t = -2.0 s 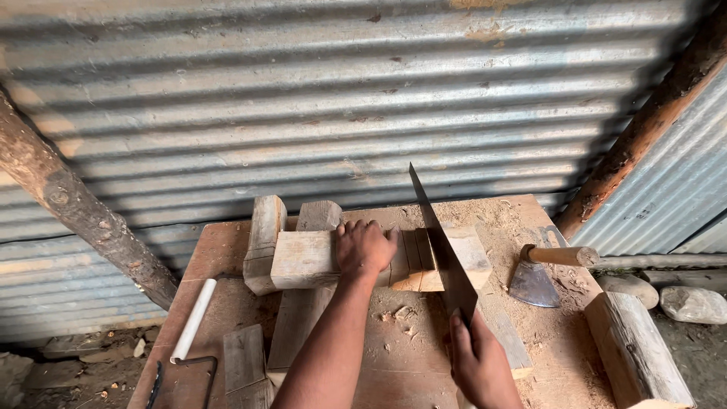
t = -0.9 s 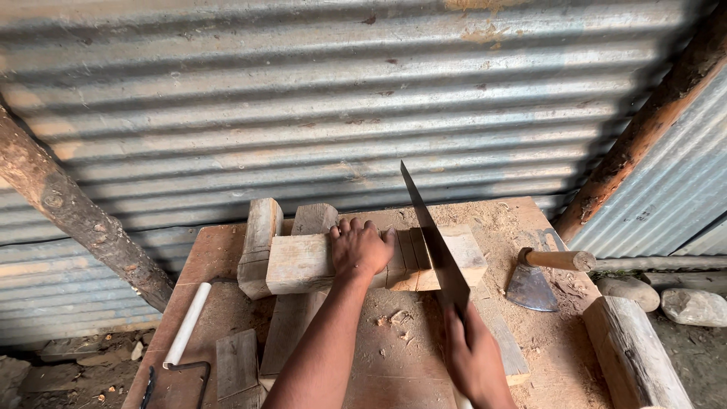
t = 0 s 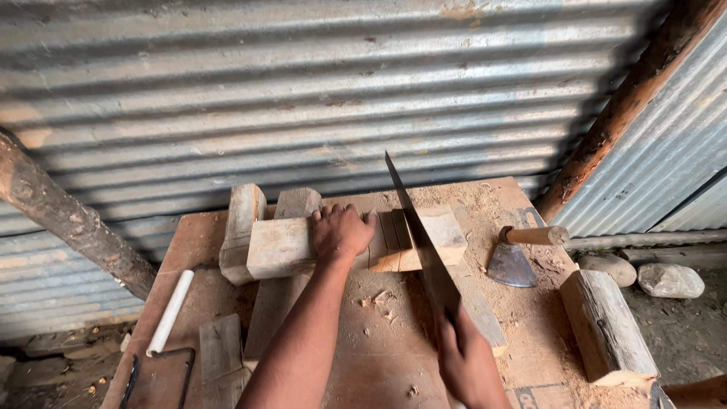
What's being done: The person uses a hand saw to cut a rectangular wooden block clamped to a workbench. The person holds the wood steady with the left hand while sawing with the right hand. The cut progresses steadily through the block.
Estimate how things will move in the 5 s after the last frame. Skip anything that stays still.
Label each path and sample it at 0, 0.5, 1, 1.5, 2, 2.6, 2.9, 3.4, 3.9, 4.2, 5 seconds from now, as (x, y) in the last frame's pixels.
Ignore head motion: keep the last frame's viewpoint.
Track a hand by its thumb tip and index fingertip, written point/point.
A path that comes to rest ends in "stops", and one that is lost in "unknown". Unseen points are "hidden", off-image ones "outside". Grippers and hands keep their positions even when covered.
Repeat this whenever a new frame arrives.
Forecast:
hand saw with white handle: (429, 257) (427, 266) (419, 254) (421, 255) (423, 250) (430, 277) (423, 250) (424, 248) (427, 261) stops
right hand: (441, 315)/(437, 311) (430, 339)/(431, 337) (430, 310)/(423, 302) (430, 316)/(430, 307) (427, 322)/(429, 310) (434, 343)/(435, 330) (430, 313)/(430, 305) (428, 319)/(434, 296) (428, 328)/(435, 310) (425, 327)/(432, 318) (430, 325)/(436, 310)

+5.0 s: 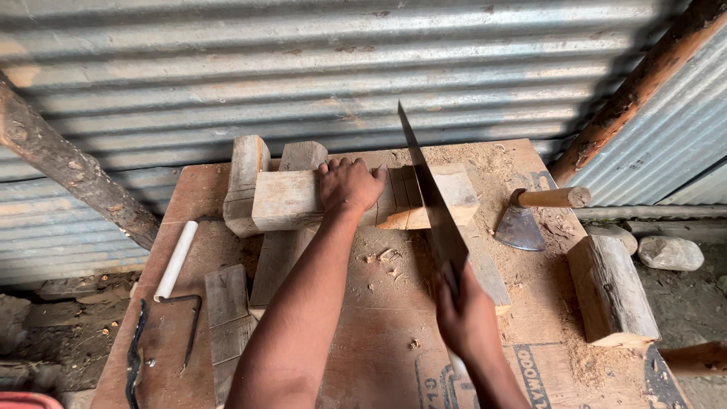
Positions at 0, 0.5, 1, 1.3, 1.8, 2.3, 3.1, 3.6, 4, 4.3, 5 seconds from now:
hand saw with white handle: (440, 215) (440, 222) (441, 230) (438, 215) (435, 209) (436, 202) (442, 234) (442, 229) (437, 203) (447, 239) (442, 207)
right hand: (439, 281)/(445, 268) (440, 287)/(445, 274) (441, 299)/(445, 288) (438, 281)/(442, 270) (436, 271)/(439, 257) (440, 268)/(442, 254) (443, 306)/(445, 290) (446, 301)/(449, 282) (438, 265)/(440, 258) (452, 307)/(445, 320) (450, 280)/(452, 265)

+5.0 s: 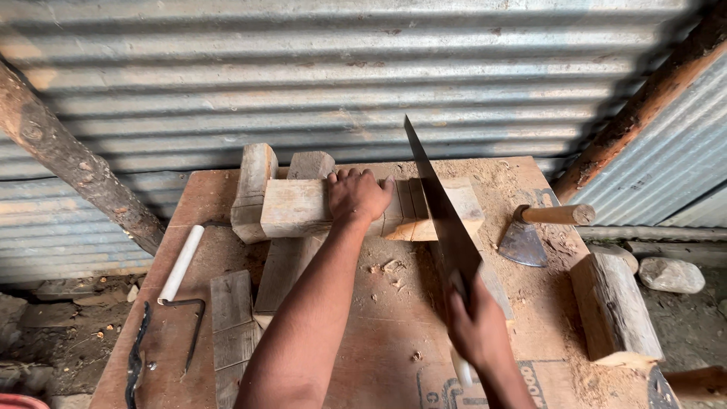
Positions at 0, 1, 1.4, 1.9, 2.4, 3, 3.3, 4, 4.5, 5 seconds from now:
hand saw with white handle: (449, 222) (454, 255) (447, 247) (445, 224) (444, 216) (443, 211) (453, 255) (447, 223) (453, 247) (454, 260)
right hand: (455, 295)/(458, 279) (456, 325)/(456, 324) (450, 323)/(451, 301) (450, 304)/(449, 280) (450, 293)/(448, 281) (444, 277)/(445, 288) (455, 326)/(448, 340) (450, 296)/(453, 276) (455, 316)/(455, 310) (456, 331)/(453, 337)

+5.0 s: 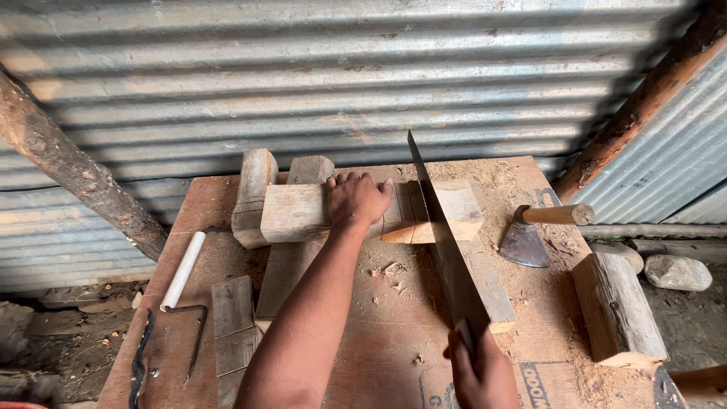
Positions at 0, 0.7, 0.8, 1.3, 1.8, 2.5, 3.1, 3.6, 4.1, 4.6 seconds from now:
hand saw with white handle: (452, 260) (448, 236) (444, 218) (445, 225) (447, 249) (444, 226) (442, 224) (449, 238) (451, 260) (455, 271)
right hand: (455, 332)/(452, 338) (452, 310)/(455, 295) (453, 292)/(453, 265) (451, 299)/(456, 274) (453, 320)/(454, 315) (449, 301)/(451, 280) (445, 292)/(446, 269) (455, 317)/(453, 307) (455, 331)/(454, 336) (460, 345)/(459, 337)

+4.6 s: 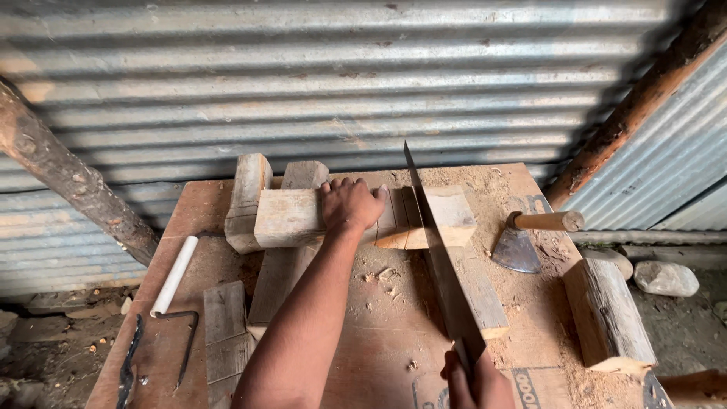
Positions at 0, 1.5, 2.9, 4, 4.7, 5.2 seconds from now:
hand saw with white handle: (449, 277) (439, 222) (438, 237) (433, 217) (440, 250) (431, 234)
right hand: (454, 352)/(453, 344) (443, 284)/(441, 278) (445, 308)/(446, 280) (440, 289)/(437, 275) (440, 323)/(447, 302) (436, 303)/(438, 286)

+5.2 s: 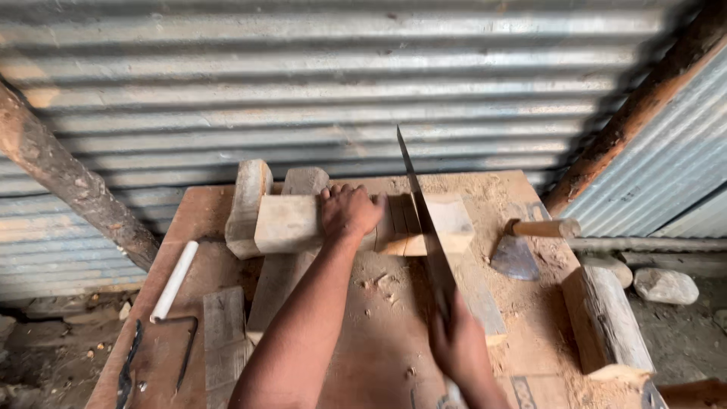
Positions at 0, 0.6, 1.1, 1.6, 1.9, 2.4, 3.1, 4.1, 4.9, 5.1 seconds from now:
hand saw with white handle: (433, 241) (439, 256) (438, 235) (439, 226) (445, 265) (444, 273) (442, 250) (444, 272) (439, 235) (447, 243)
right hand: (437, 310)/(439, 293) (443, 329)/(448, 313) (443, 312)/(441, 304) (442, 297)/(442, 287) (450, 341)/(448, 338) (445, 347)/(448, 333) (445, 320)/(446, 313) (445, 346)/(450, 337) (444, 308)/(444, 288) (450, 320)/(448, 292)

